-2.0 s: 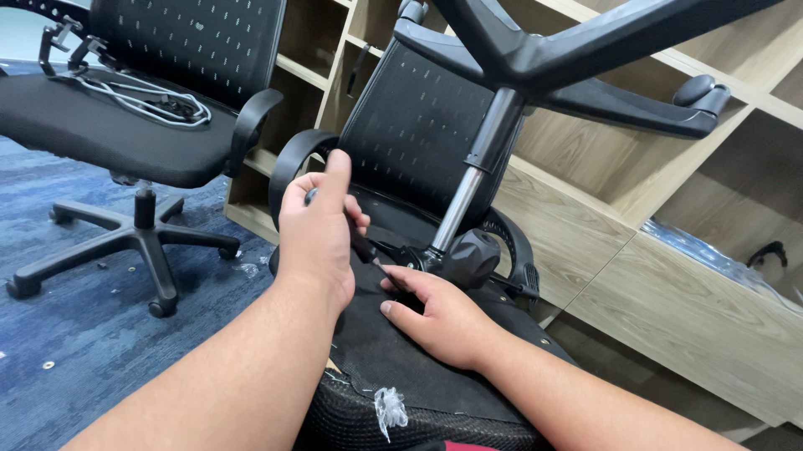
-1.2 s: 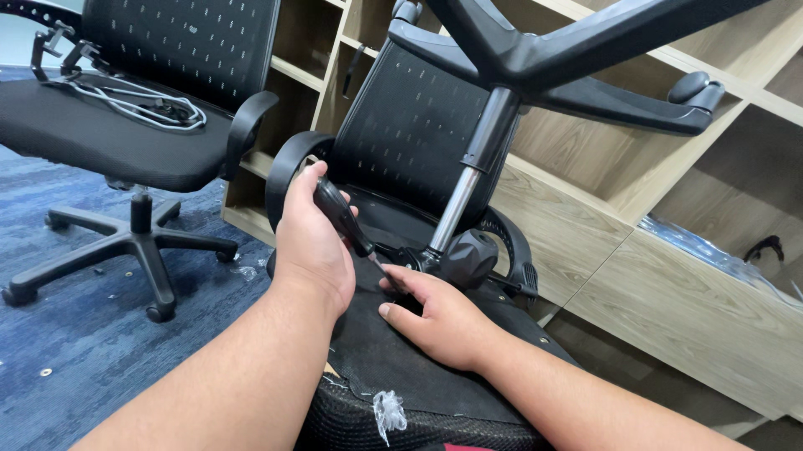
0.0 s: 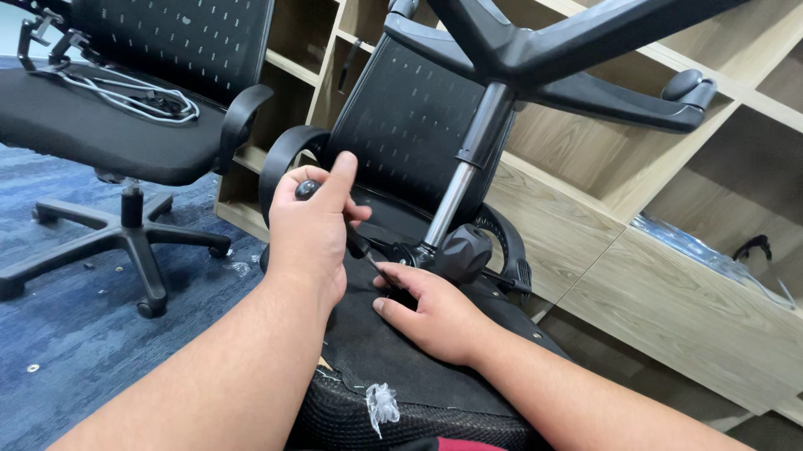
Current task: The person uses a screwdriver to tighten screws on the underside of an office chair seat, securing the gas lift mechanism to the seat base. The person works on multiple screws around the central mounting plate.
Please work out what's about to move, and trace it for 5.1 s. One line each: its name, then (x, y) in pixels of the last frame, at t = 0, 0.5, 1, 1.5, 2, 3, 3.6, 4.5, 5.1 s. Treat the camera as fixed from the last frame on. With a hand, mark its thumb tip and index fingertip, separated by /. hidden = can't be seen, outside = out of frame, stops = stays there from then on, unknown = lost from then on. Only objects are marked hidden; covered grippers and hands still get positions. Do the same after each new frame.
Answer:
left hand: (350, 160)/(333, 175) (353, 164)/(330, 163) (304, 156)/(342, 156) (304, 154)/(321, 167) (335, 173)/(317, 184) (301, 158)/(325, 172) (314, 154)/(323, 157) (326, 161)/(337, 167) (299, 153)/(334, 154)

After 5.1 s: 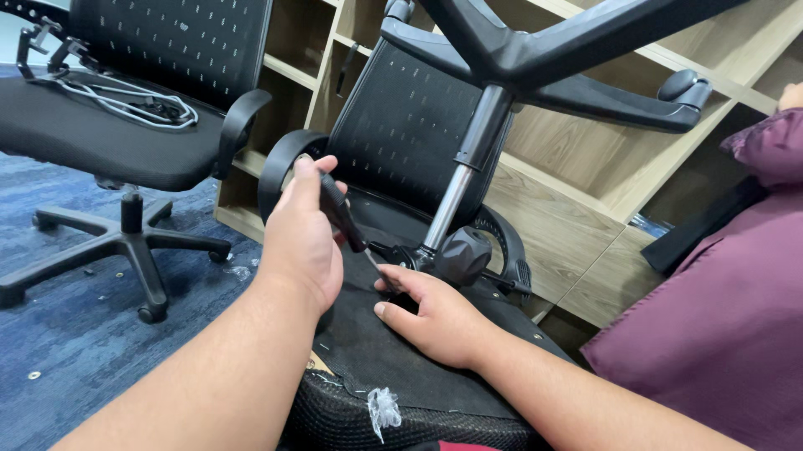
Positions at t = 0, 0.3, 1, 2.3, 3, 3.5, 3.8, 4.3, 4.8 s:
black-handled screwdriver: (353, 234) (347, 246) (345, 249) (355, 241) (362, 240) (353, 248) (352, 238) (349, 238) (348, 246)
left hand: (299, 155)/(334, 156) (333, 176)/(321, 181) (343, 170)/(334, 191) (321, 165)/(339, 166) (329, 165)/(355, 168) (348, 157)/(348, 201) (304, 166)/(335, 168) (304, 161)/(327, 180) (347, 172)/(325, 180)

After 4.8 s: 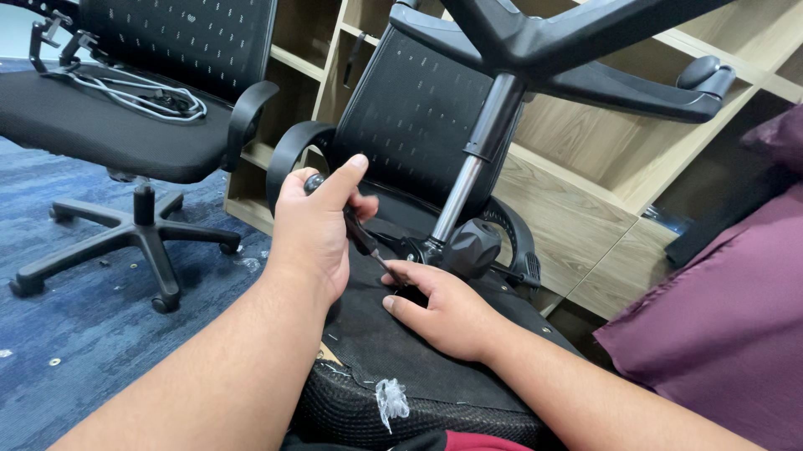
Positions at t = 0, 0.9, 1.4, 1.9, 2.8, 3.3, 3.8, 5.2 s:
black-handled screwdriver: (359, 236) (359, 229) (353, 237) (376, 222) (359, 232) (361, 223) (359, 233) (360, 233)
left hand: (358, 161)/(335, 170) (317, 158)/(327, 166) (345, 164)/(324, 175) (368, 153)/(365, 162) (351, 154)/(342, 166) (311, 155)/(345, 145) (356, 162)/(331, 166) (367, 168)/(354, 170)

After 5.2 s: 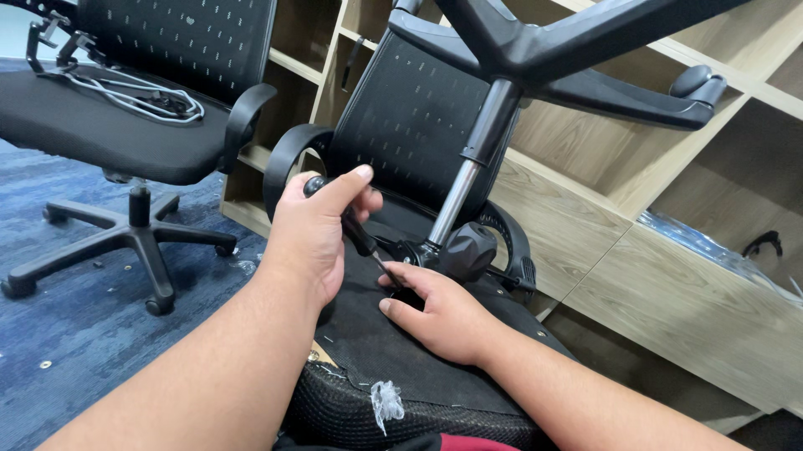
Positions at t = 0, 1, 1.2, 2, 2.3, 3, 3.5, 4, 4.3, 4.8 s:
black-handled screwdriver: (359, 237) (359, 233) (357, 227) (364, 224) (357, 237) (359, 237) (371, 223) (365, 224) (364, 232) (367, 225)
left hand: (365, 173)/(353, 175) (326, 154)/(323, 160) (311, 156)/(331, 147) (329, 154)/(348, 163) (355, 166)/(345, 171) (359, 169)/(349, 180) (360, 157)/(368, 162) (315, 146)/(343, 146) (355, 156)/(350, 171) (353, 152)/(359, 157)

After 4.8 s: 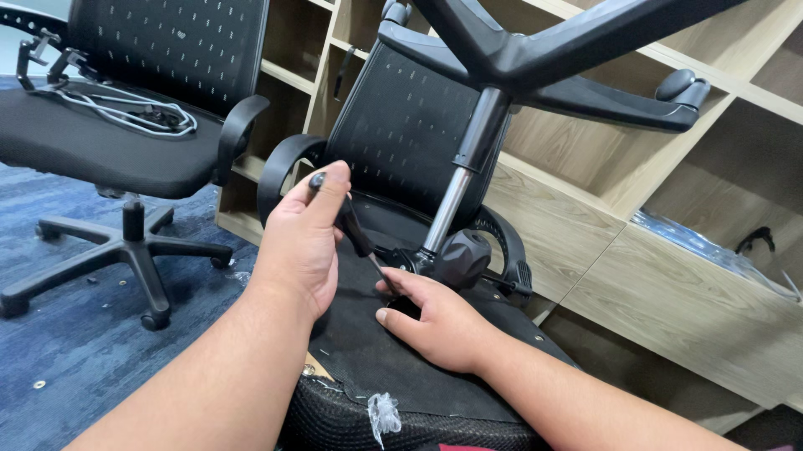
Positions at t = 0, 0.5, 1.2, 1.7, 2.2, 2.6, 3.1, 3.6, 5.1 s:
black-handled screwdriver: (358, 238) (353, 239) (356, 242) (361, 241) (368, 240) (358, 249) (363, 235) (378, 232) (351, 238)
left hand: (341, 166)/(348, 171) (304, 167)/(331, 174) (314, 164)/(334, 172) (369, 175)/(356, 184) (338, 162)/(353, 158) (357, 169)/(347, 186) (322, 162)/(344, 172) (375, 172)/(370, 171) (282, 160)/(335, 159)

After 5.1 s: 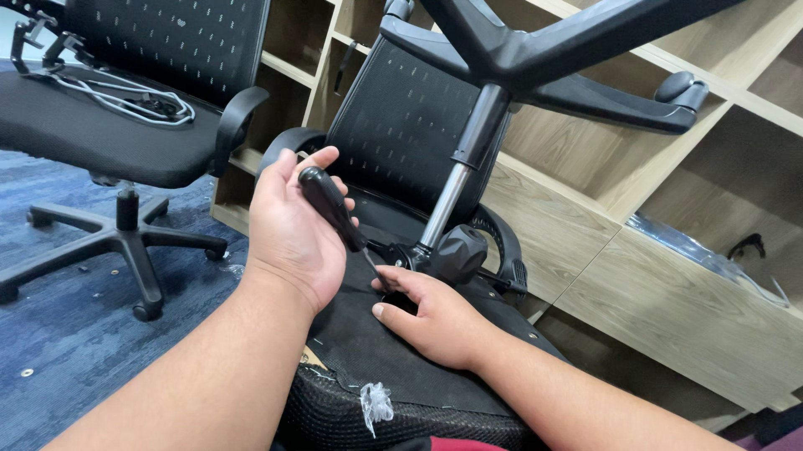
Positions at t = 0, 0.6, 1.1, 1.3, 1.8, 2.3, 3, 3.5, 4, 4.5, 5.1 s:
black-handled screwdriver: (349, 232) (342, 242) (362, 231) (355, 235) (351, 229) (338, 240) (341, 240) (354, 224) (346, 233) (330, 243) (345, 235)
left hand: (282, 152)/(334, 152) (332, 161)/(318, 170) (337, 154)/(351, 139) (355, 177)/(330, 183) (320, 170)/(334, 149) (335, 168)/(311, 171) (341, 161)/(335, 158) (337, 161)/(339, 154) (312, 162)/(308, 159) (320, 163)/(311, 177) (342, 183)/(324, 196)

